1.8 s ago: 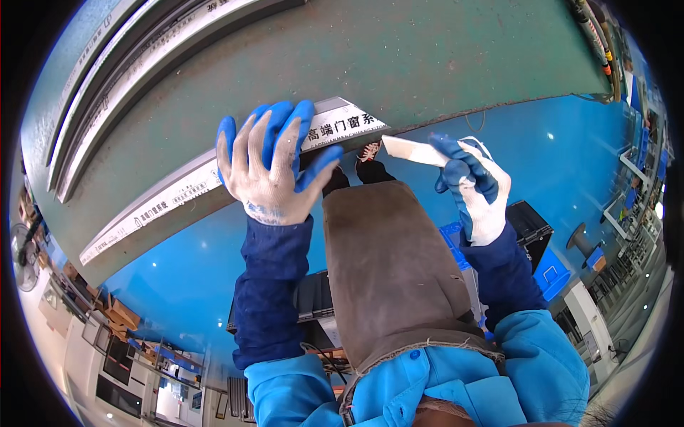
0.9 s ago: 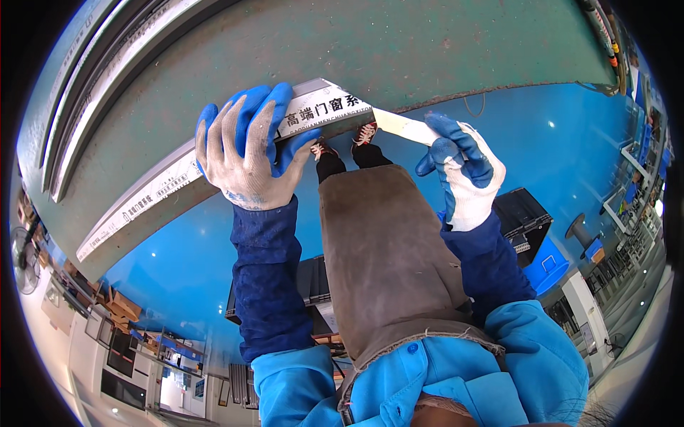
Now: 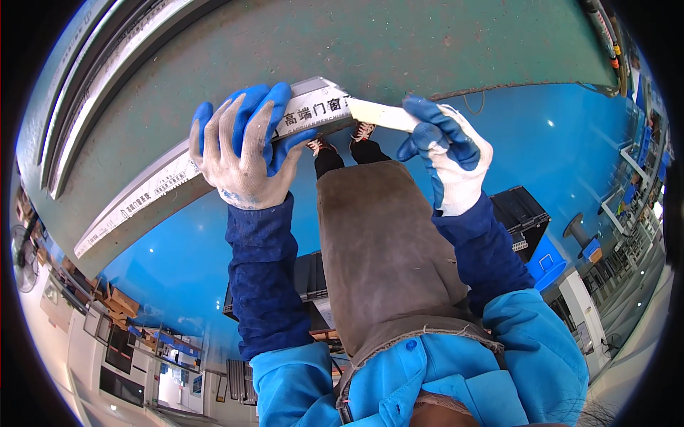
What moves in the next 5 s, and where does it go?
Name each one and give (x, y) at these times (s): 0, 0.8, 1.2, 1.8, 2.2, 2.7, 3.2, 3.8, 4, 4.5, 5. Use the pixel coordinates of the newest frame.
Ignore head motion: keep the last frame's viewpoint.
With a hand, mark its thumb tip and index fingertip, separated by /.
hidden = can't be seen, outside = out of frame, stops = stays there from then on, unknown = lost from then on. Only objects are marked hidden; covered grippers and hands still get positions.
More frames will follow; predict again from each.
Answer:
utility blade with taped handle: (383, 114) (400, 73) (381, 58) (190, 99) hidden hidden hidden (176, 129) (177, 126) (180, 123) (175, 108)
grey mitred aluminium profile with printed film: (188, 164) (193, 161) (190, 162) (188, 161) (195, 153) (201, 148) (201, 157) (196, 158) (197, 158) (197, 160) (185, 151)
left hand: (308, 131)/(276, 99) (361, 127)/(309, 124) (366, 136)/(329, 136) (360, 126)/(332, 133) (370, 143)/(322, 160) (375, 122)/(320, 138) (369, 130)/(342, 136) (353, 134)/(327, 137) (341, 134)/(323, 129) (321, 136)/(305, 144) (307, 116)/(301, 130)
right hand: (424, 138)/(424, 96) (427, 87)/(410, 77) (411, 68)/(395, 55) (234, 101)/(214, 69) (219, 148)/(197, 153) (223, 144)/(208, 147) (218, 147)/(203, 150) (215, 148)/(205, 149) (220, 144)/(207, 142) (217, 144)/(206, 142) (212, 119)/(191, 127)

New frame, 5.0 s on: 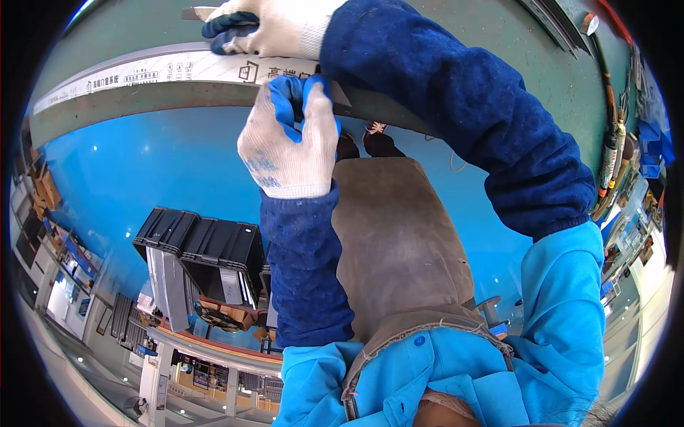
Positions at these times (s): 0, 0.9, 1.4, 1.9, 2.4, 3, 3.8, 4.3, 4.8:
utility blade with taped handle: (208, 14) (328, 59) (339, 69) (351, 97) outside hidden (496, 52) (418, 92) (404, 95)
grey mitred aluminium profile with printed film: (180, 66) (169, 80) (173, 80) (146, 85) stops
grey mitred aluminium profile with printed film: outside outside outside outside outside outside outside (231, 3) outside
left hand: (324, 90)/(310, 100) (317, 93)/(299, 90) (312, 95)/(296, 94) (250, 69)/(226, 59) (227, 73)/(207, 55) (218, 33)/(216, 9) (313, 30)/outside (356, 28)/(365, 5) (373, 33)/(373, 4)
right hand: (233, 44)/(208, 41) (367, 56)/(348, 45) (378, 69)/(357, 58) (404, 100)/(373, 75) (419, 1)/outside outside (474, 97)/(498, 51) (437, 112)/(425, 92) (422, 107)/(406, 99)

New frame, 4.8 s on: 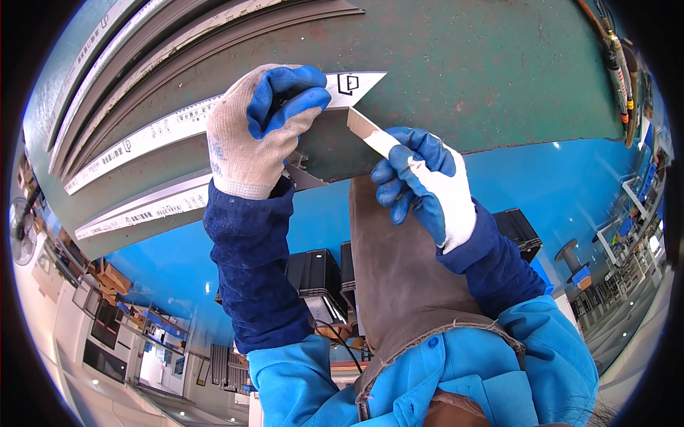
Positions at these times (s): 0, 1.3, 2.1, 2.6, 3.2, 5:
utility blade with taped handle: (378, 140) (420, 136) (373, 149) (347, 136) (356, 130) outside
grey mitred aluminium profile with printed film: (198, 117) (205, 120) (185, 126) (196, 121) (197, 120) (181, 155)
grooved aluminium profile with narrow white film: (182, 51) (182, 51) (182, 51) (182, 51) (182, 51) (205, 78)
left hand: (317, 110)/(303, 80) (342, 103)/(321, 88) (338, 91)/(322, 82) (341, 118)/(328, 98) (345, 111)/(327, 98) (210, 129)/(204, 84)
right hand: (397, 147)/(384, 138) (442, 149)/(427, 136) (405, 158)/(379, 148) (360, 142)/(340, 136) (375, 138)/(359, 129) (368, 17)/outside

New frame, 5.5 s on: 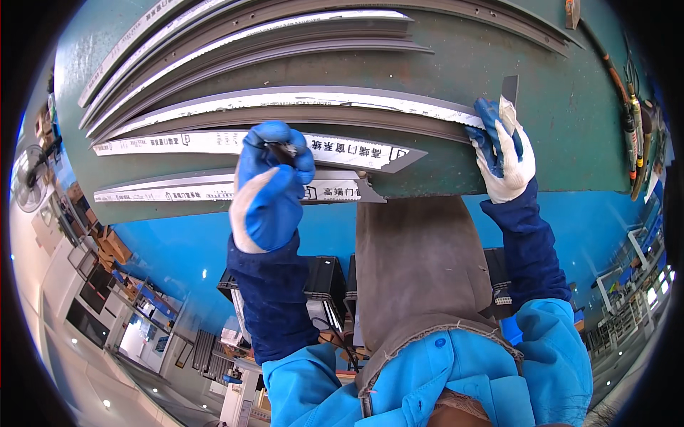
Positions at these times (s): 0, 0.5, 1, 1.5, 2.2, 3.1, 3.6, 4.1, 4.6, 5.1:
utility blade with taped handle: (509, 109) (509, 111) (504, 107) (500, 105) (499, 105) (506, 106) (508, 106) (407, 149) (387, 145) (390, 144)
grooved aluminium profile with narrow white film: (283, 107) (292, 107) (302, 103) (301, 99) (300, 100) (315, 102) (294, 106) stops
left hand: (283, 166)/(278, 127) (353, 120)/(344, 92) (368, 121)/(366, 91) (370, 119)/(368, 90) (375, 104)/(377, 80) (299, 71)/(306, 66) (332, 97)/(322, 72) (259, 84)/(266, 74) (266, 76)/(278, 67) (306, 95)/(296, 71)
right hand: (478, 134)/(487, 115) (478, 141)/(486, 115) (472, 137)/(482, 112) (470, 136)/(482, 111) (472, 134)/(482, 115) (477, 138)/(488, 113) (478, 139)/(487, 112) (432, 157)/(415, 130) (402, 156)/(386, 151) (408, 157)/(389, 154)

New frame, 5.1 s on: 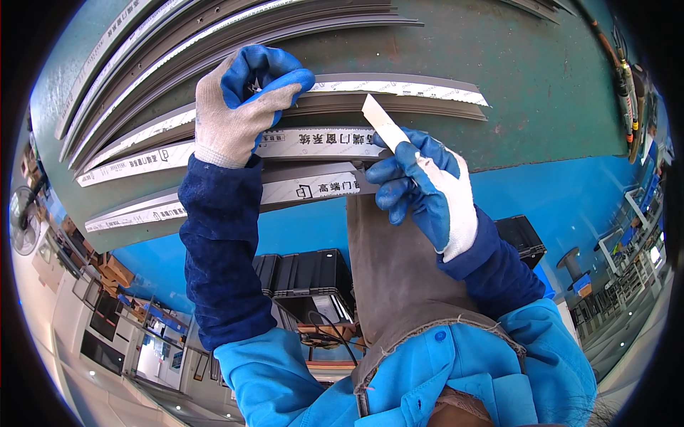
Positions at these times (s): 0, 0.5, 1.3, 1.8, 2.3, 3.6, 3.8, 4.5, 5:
utility blade with taped handle: (387, 128) (381, 112) (491, 63) (504, 61) (285, 113) (407, 40) (410, 40) (404, 39) (398, 34)
grooved aluminium profile with narrow white film: (273, 96) (273, 96) (282, 89) (272, 89) (232, 105) (246, 98) (248, 98) (250, 96) (261, 94)
left hand: (286, 85)/(272, 62) (333, 107)/(321, 71) (334, 92)/(348, 59) (215, 52)/(210, 44) (172, 61)/(191, 53) (274, 95)/(256, 70) (267, 95)/(251, 70) (259, 77)/(249, 60) (199, 98)/(205, 66)
right hand: (408, 140)/(385, 138) (403, 127)/(379, 126) (473, 100)/(476, 68) (482, 110)/(493, 76) (333, 163)/(295, 144) (388, 86)/(369, 61) stops

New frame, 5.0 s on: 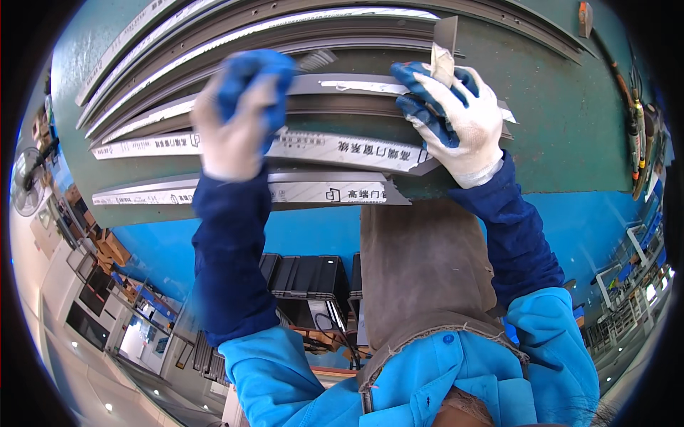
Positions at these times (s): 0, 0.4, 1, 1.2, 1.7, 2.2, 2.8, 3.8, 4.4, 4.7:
utility blade with taped handle: (442, 61) (534, 110) (528, 135) (510, 126) (479, 93) (464, 117) (335, 107) (273, 90) (447, 52) (530, 63)
grooved aluminium profile with narrow white film: (297, 94) (335, 97) (296, 102) (292, 94) (280, 104) (278, 74) stops
left hand: (254, 87)/(262, 57) (313, 66)/(319, 43) (458, 119)/(468, 90) (404, 108)/(406, 75) (282, 81)/(260, 65) (252, 89)/(244, 82) (253, 67)/(246, 72) (248, 56)/(242, 54) (205, 69)/(207, 59) (281, 135)/(280, 98)
right hand: (424, 109)/(413, 78) (489, 156)/(507, 119) (524, 165)/(538, 135) (512, 145)/(524, 114) (498, 128)/(493, 92) (474, 143)/(460, 115) (364, 131)/(350, 113) (276, 102)/(279, 102) (460, 85)/(470, 48) (517, 91)/(525, 58)

